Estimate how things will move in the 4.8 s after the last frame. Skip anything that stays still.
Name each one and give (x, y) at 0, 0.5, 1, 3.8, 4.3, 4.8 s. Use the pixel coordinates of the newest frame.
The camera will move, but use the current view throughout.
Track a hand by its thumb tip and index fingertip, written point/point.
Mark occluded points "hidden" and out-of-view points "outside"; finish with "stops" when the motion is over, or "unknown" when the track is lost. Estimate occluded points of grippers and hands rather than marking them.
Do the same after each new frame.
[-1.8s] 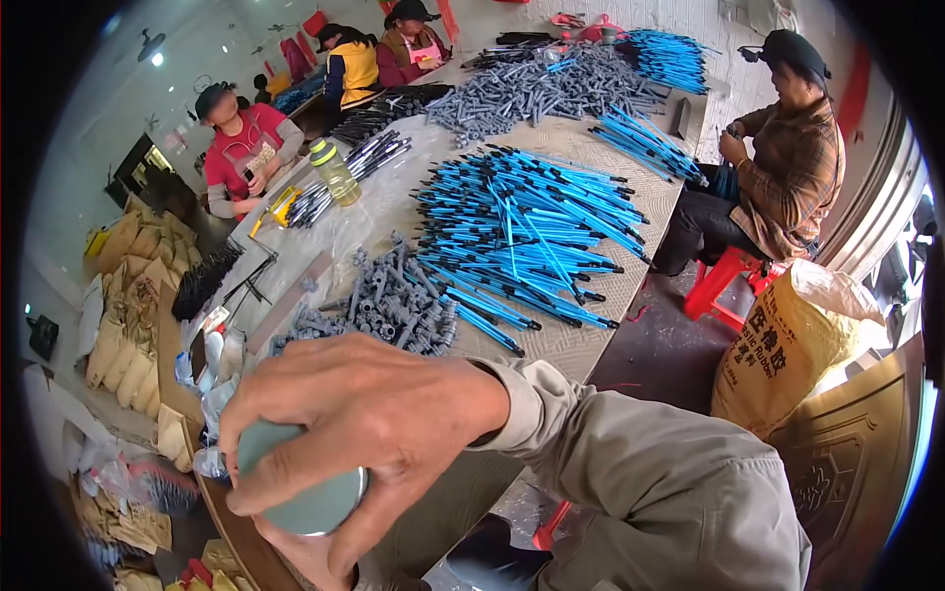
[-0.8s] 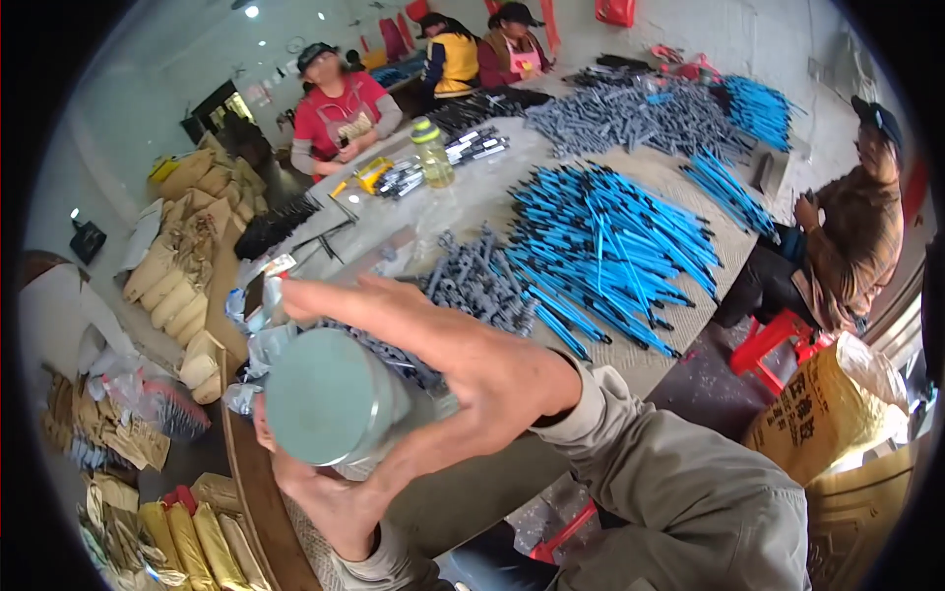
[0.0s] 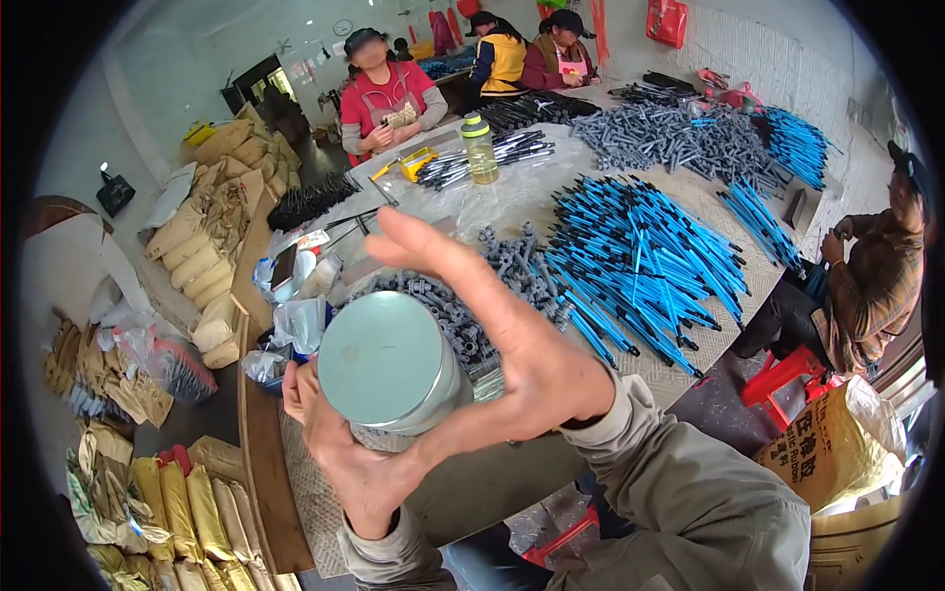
pale green lidded tumbler: (393, 366) (396, 368) (401, 374) (271, 396) (265, 401) (276, 406)
left hand: (448, 419)/(368, 358) (456, 418)/(374, 355) (463, 429)/(385, 356) (289, 392)/(256, 403) (289, 400)/(256, 414) (303, 469)/(305, 467)
right hand: (411, 431)/(396, 221) (437, 437)/(402, 212) (422, 458)/(368, 253) unknown

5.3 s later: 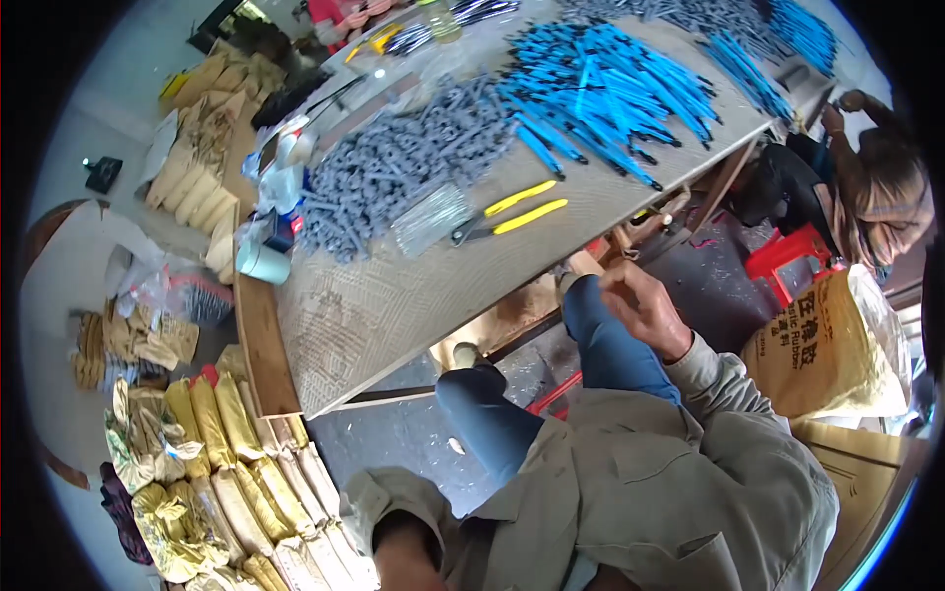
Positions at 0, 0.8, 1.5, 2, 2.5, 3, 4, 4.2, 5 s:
bundle of blue umbrella ribs with black tips: hidden hidden (507, 90) (527, 89) (502, 268) (471, 340) (467, 348) (457, 355) (482, 389)
left hand: outside (554, 412)/(547, 401) (561, 406)/(552, 394) (559, 408)/(551, 395) (465, 351)/(459, 313) (469, 340)/(451, 318) (439, 343)/(419, 321) (408, 364)/(400, 341) (458, 371)/(473, 350)
right hand: (607, 289)/(609, 287) (538, 132)/(546, 114) (529, 111)/(534, 86) (535, 107)/(553, 104) (562, 327)/(542, 352) (536, 368)/(529, 350) (533, 377)/(535, 362) (526, 369)/(524, 352) (578, 148)/(596, 148)

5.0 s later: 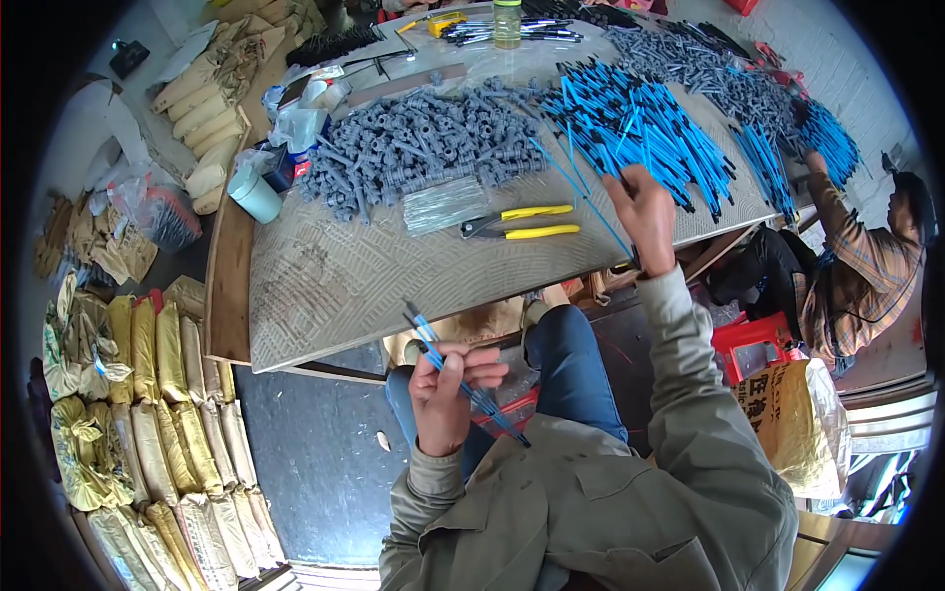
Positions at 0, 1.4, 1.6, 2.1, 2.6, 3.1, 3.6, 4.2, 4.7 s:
bundle of blue umbrella ribs with black tips: (464, 381) (497, 363) (501, 362) (504, 356) (450, 310) (450, 354) (460, 382) (492, 343) (522, 318)
left hand: (444, 357)/(463, 340) (460, 336)/(483, 324) (480, 338)/(508, 344) (489, 330)/(514, 318) (467, 310)/(462, 284) (408, 322)/(401, 309) (380, 406)/(401, 385) (480, 313)/(491, 300) (510, 296)/(512, 288)
right hand: (609, 183)/(624, 188) (633, 130)/(642, 133) (623, 121)/(631, 121) (593, 82)/(596, 81) (535, 331)/(546, 333) (544, 329)/(540, 316) (685, 145)/(689, 142) (716, 264)/(707, 259) (584, 343)/(584, 327)

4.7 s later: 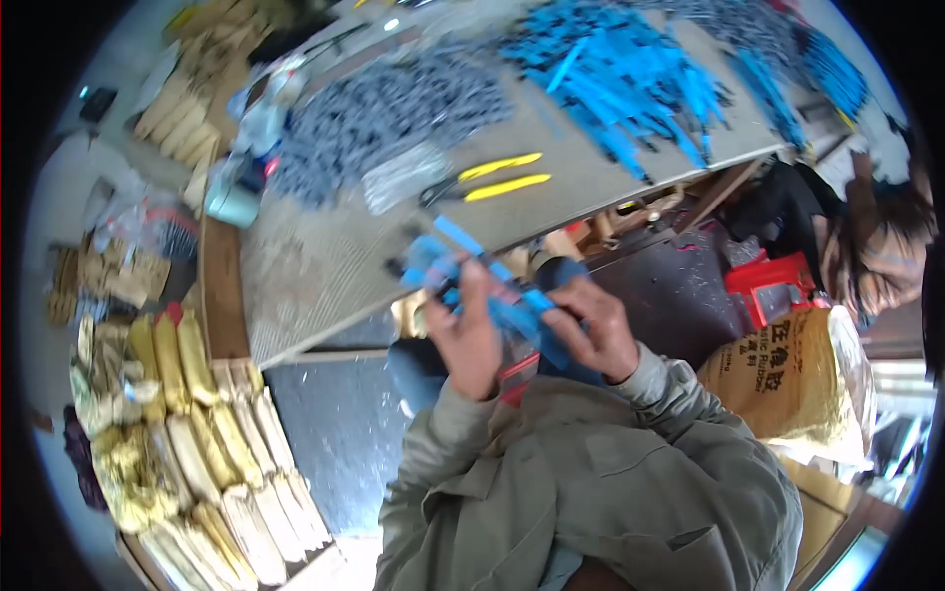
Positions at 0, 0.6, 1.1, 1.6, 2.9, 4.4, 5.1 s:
bundle of blue umbrella ribs with black tips: (480, 293) (492, 324) (493, 306) (482, 316) (416, 309) (453, 342) (437, 335)
left hand: (461, 272)/(466, 262) (467, 317)/(480, 296) (491, 275)/(504, 260) (453, 292)/(457, 270) (390, 292)/(394, 263) (451, 336)/(450, 308) (438, 310)/(444, 292)
right hand: (555, 310)/(553, 293) (685, 61)/(696, 66) (704, 243)/(716, 239) (650, 137)/(645, 130) (521, 321)/(518, 310) (616, 76)/(629, 75) (747, 173)/(744, 160)

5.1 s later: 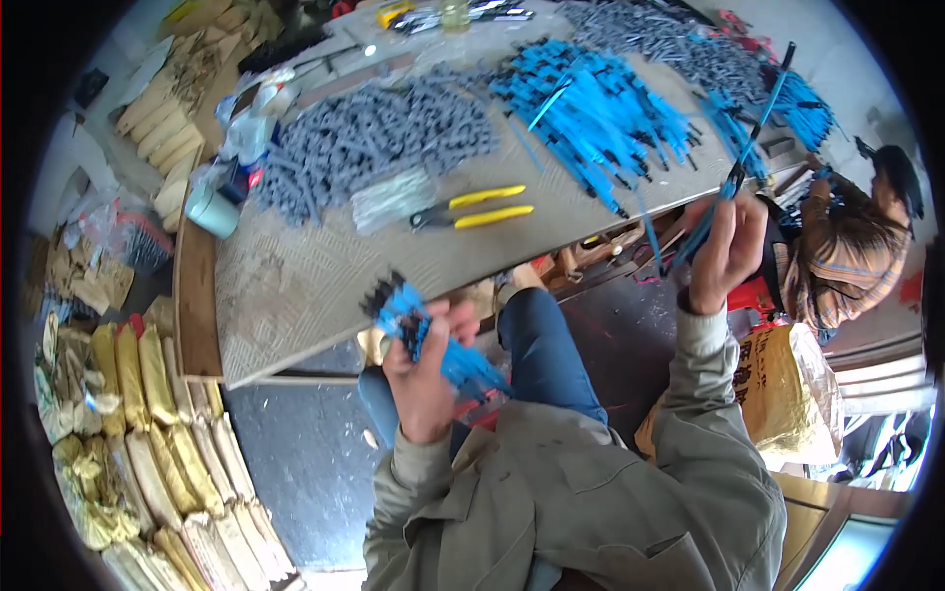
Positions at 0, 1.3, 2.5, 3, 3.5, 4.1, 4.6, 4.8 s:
bundle of blue umbrella ribs with black tips: (436, 347) (433, 350) (468, 341) (467, 356) (390, 338) (446, 443) (414, 297) (409, 288)
yellow-handled pliers: (467, 208) (511, 199) (541, 193) stops
left hand: (439, 322)/(443, 305) (477, 362)/(473, 337) (502, 361)/(501, 349) (515, 372)/(515, 351) (431, 354)/(428, 303) (458, 462)/(467, 425) (451, 328)/(452, 309) (446, 318)/(446, 300)
right hand: (727, 205)/(724, 195) (521, 220)/(516, 190) (474, 353)/(472, 343) (527, 300)/(463, 266) (493, 394)/(431, 418) (494, 343)/(396, 339) (411, 200)/(412, 185) (396, 203)/(395, 186)

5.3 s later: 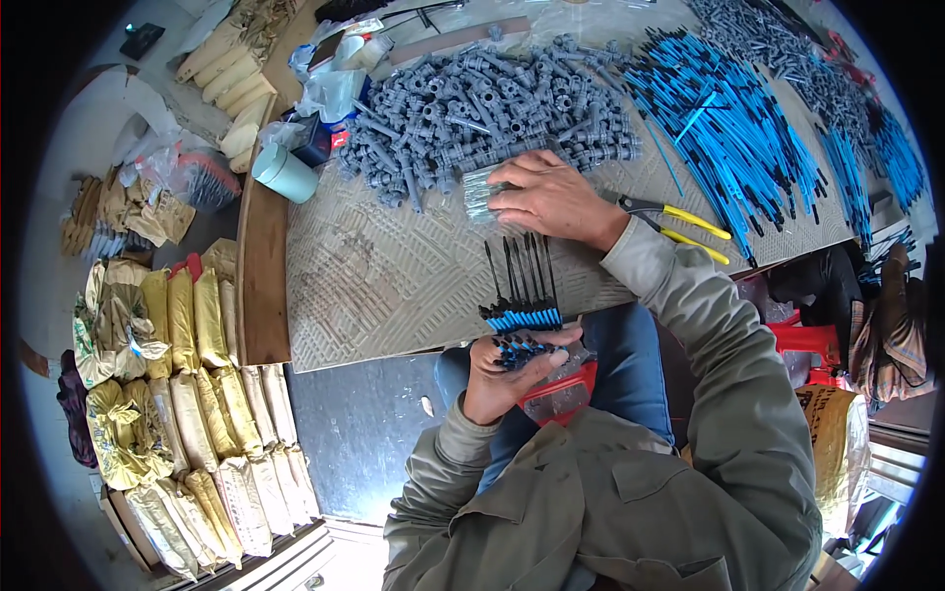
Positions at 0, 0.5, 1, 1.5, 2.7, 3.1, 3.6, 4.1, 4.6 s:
thin metal wire: hidden hidden hidden (551, 307) (528, 315) (532, 316) (536, 314) (529, 318) hidden
left hand: (561, 359)/(566, 339) (558, 350)/(565, 326) (537, 331)/(557, 302) (524, 340)/(539, 304) (526, 339)/(539, 307) (515, 338)/(528, 312) (513, 338)/(527, 314) (514, 348)/(514, 302) (516, 340)/(523, 330)
right hand: (506, 223)/(499, 207) (504, 179)/(503, 166) (516, 151)/(517, 149) (608, 311)/(585, 300) (589, 317)/(564, 305) (588, 316)/(563, 306) (593, 321)/(570, 306) (583, 330)/(561, 312) (565, 339)/(551, 309)

